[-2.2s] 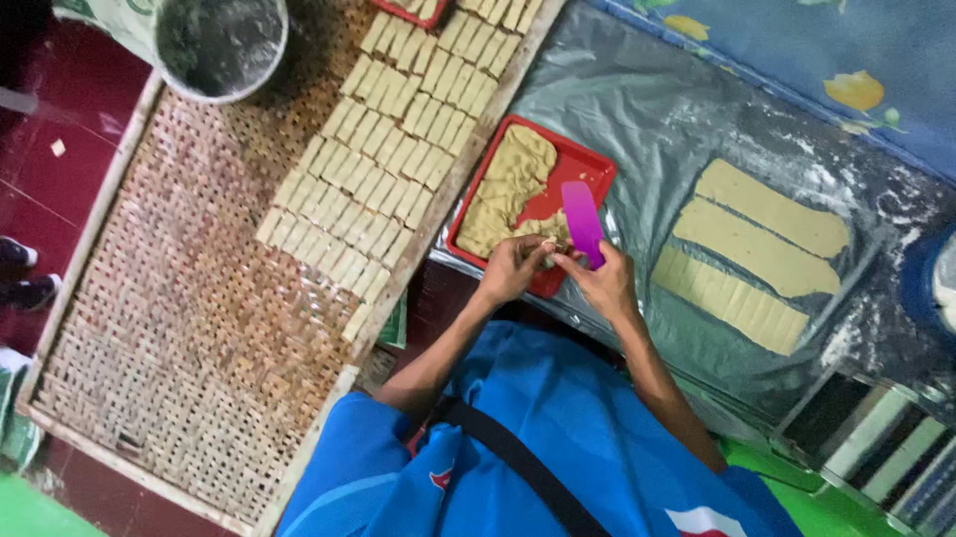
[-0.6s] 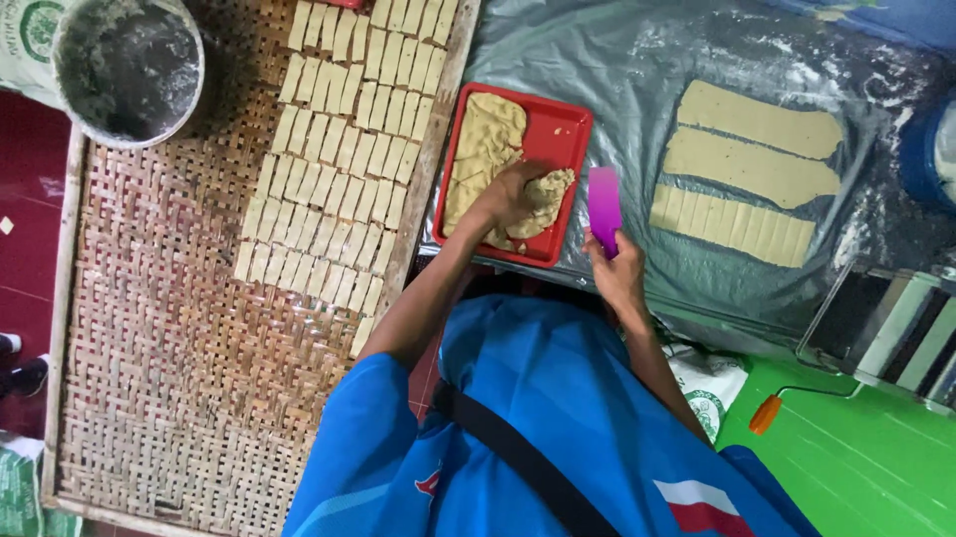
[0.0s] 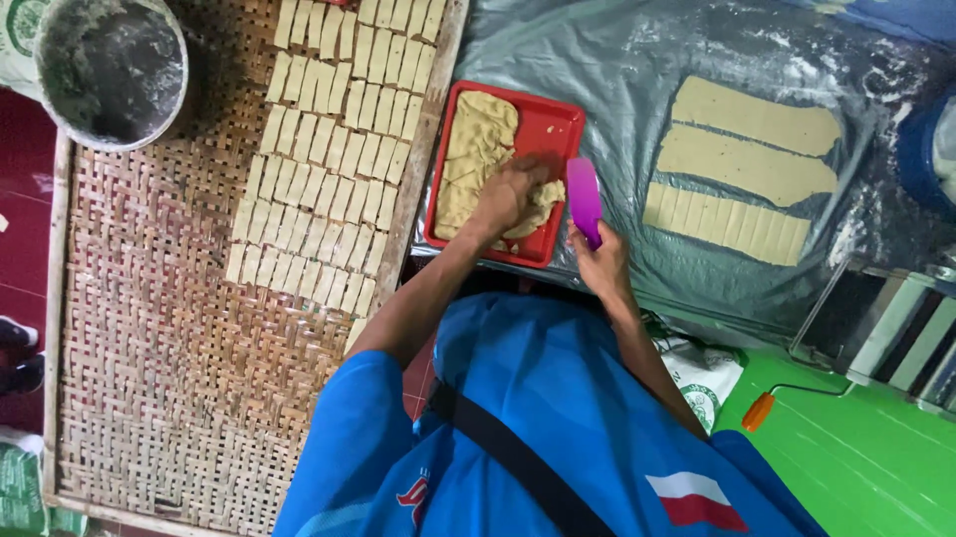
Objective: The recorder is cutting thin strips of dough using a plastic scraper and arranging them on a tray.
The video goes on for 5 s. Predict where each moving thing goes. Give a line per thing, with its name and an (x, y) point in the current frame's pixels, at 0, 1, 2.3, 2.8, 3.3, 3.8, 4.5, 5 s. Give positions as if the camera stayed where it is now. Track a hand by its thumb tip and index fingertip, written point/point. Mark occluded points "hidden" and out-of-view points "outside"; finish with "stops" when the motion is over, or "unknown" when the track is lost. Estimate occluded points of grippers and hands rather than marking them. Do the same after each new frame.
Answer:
purple plastic scraper: (586, 209) (620, 215) (680, 175) (679, 177) (678, 191) (669, 212) (719, 211) (699, 194)
small round dough lump: (538, 204) (536, 203) (564, 212) (564, 212) (564, 212) (564, 212) (564, 212) (540, 214)
small dough scrap: hidden hidden hidden hidden hidden (667, 158) (611, 168) hidden
left hand: (535, 186)/(559, 174) (543, 201)/(535, 185) (655, 171)/(665, 156) (664, 176)/(668, 158) (661, 174)/(665, 157) (660, 174)/(665, 158) (618, 168)/(615, 169) (526, 207)/(528, 192)
right hand: (570, 229)/(569, 225) (603, 234)/(602, 233) (679, 190)/(678, 194) (669, 195)/(671, 205) (667, 207)/(667, 225) (659, 236)/(654, 252) (715, 223)/(697, 240) (699, 214)/(686, 232)

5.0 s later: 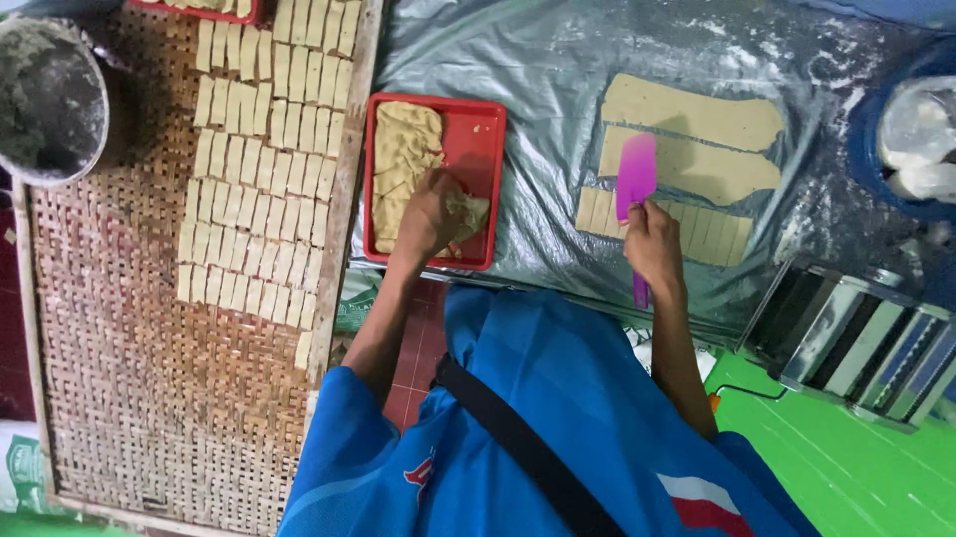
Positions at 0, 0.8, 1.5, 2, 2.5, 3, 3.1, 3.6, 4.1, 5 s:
purple plastic scraper: (636, 186) (631, 178) (623, 178) (622, 182) (619, 211) (619, 179) (621, 171) (639, 175) (634, 175) (629, 214)
left hand: (459, 210)/(462, 194) (474, 221)/(483, 204) (608, 173)/(619, 152) (608, 174)/(620, 150) (605, 179)/(621, 146) (607, 174)/(617, 146) (605, 172)/(618, 144) (618, 187)/(628, 154) stops
right hand: (636, 207)/(627, 225) (626, 198)/(624, 211) (614, 200)/(617, 208) (608, 205)/(614, 214) (602, 235)/(604, 250) (595, 203)/(602, 210) (607, 192)/(612, 201) (635, 191)/(635, 205) (627, 191)/(629, 204) (617, 236)/(612, 252)

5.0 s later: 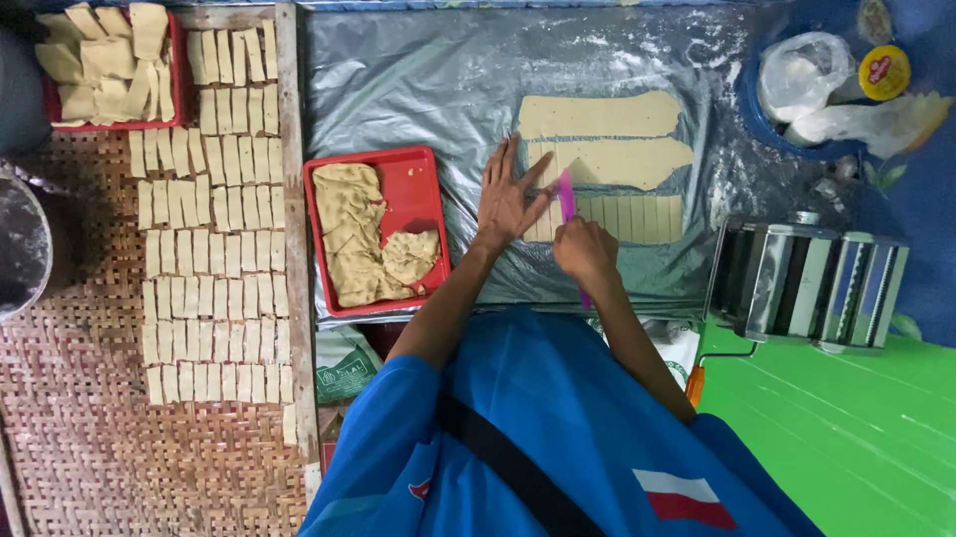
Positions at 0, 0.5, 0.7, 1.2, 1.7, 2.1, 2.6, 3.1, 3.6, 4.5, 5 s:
purple plastic scraper: (568, 207) (562, 166) (574, 168) (574, 171) (571, 171) (575, 194) (574, 181) (595, 179) (592, 168) (601, 170) (604, 172)
left hand: (552, 188)/(551, 156) (551, 197)/(553, 158) (551, 194)/(552, 159) (559, 199)/(562, 159) (559, 202)/(562, 160) (561, 202)/(564, 162) (561, 205)/(563, 163) (563, 208)/(565, 163) (574, 199)/(570, 153) stops
right hand: (562, 231)/(562, 247) (556, 187)/(560, 200) (570, 186)/(575, 196) (569, 189)/(577, 198) (559, 194)/(572, 202) (566, 214)/(568, 234) (554, 207)/(566, 220) (593, 198)/(593, 210) (583, 193)/(591, 199) (596, 193)/(601, 202) (602, 191)/(605, 200)

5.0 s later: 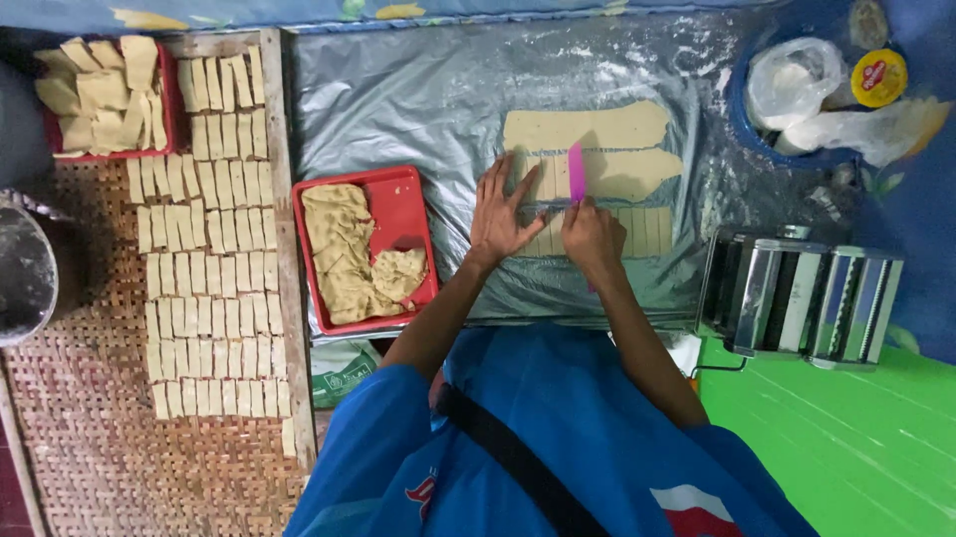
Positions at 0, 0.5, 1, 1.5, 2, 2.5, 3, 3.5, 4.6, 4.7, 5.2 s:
purple plastic scraper: (578, 186) (577, 184) (576, 187) (577, 183) (578, 187) (575, 195) (577, 212) (590, 175) (587, 186) stops
left hand: (547, 216)/(538, 169) (546, 215)/(537, 170) (546, 214)/(536, 169) (547, 214)/(536, 170) (546, 216)/(537, 169) (545, 214)/(536, 169) (546, 213)/(536, 169) (539, 203)/(547, 170) (572, 200)/(576, 166) stops
right hand: (575, 206)/(581, 214) (574, 203)/(579, 213) (572, 205)/(580, 215) (576, 203)/(581, 217) (576, 204)/(582, 216) (564, 220)/(567, 237) (567, 237)/(571, 253) (583, 197)/(588, 210) (587, 204)/(590, 213) stops

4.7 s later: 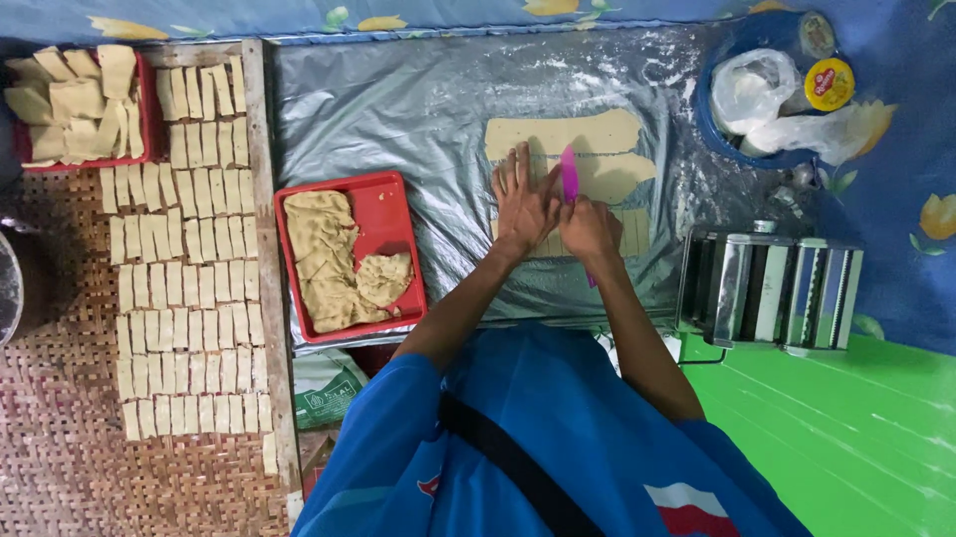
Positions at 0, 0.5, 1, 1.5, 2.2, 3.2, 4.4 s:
purple plastic scraper: (571, 186) (571, 189) (573, 209) (580, 206) (585, 189) (587, 221) (593, 187)
left hand: (557, 202)/(559, 169) (559, 203)/(562, 171) (560, 201)/(562, 169) (558, 198)/(559, 166) (568, 206)/(572, 173) (570, 207)/(571, 174) (577, 208)/(580, 173)
right hand: (570, 203)/(575, 215) (567, 206)/(574, 218) (569, 226)/(577, 244) (579, 223)/(579, 244) (583, 203)/(589, 215) (584, 237)/(591, 254) (590, 207)/(597, 218)

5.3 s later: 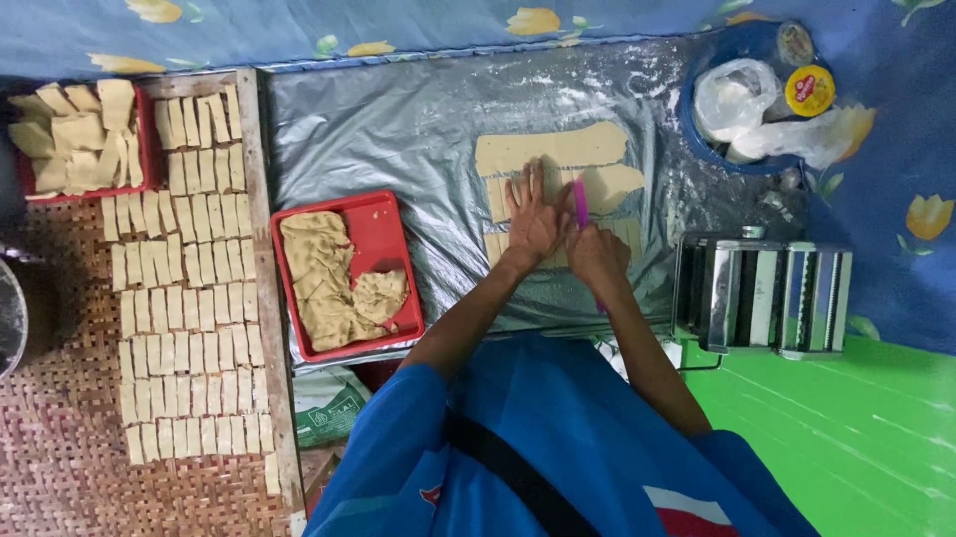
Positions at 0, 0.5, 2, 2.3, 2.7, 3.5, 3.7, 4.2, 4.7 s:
purple plastic scraper: (583, 215) (583, 223) (589, 202) (587, 200) (587, 198) (593, 235) (591, 221) (589, 200) (594, 204)
right hand: (576, 230)/(584, 246) (579, 241)/(582, 263) (588, 219)/(595, 231) (590, 214)/(595, 228) (584, 219)/(592, 228) (590, 252)/(598, 266) (590, 239)/(591, 260) (584, 218)/(590, 232) (591, 223)/(595, 238)

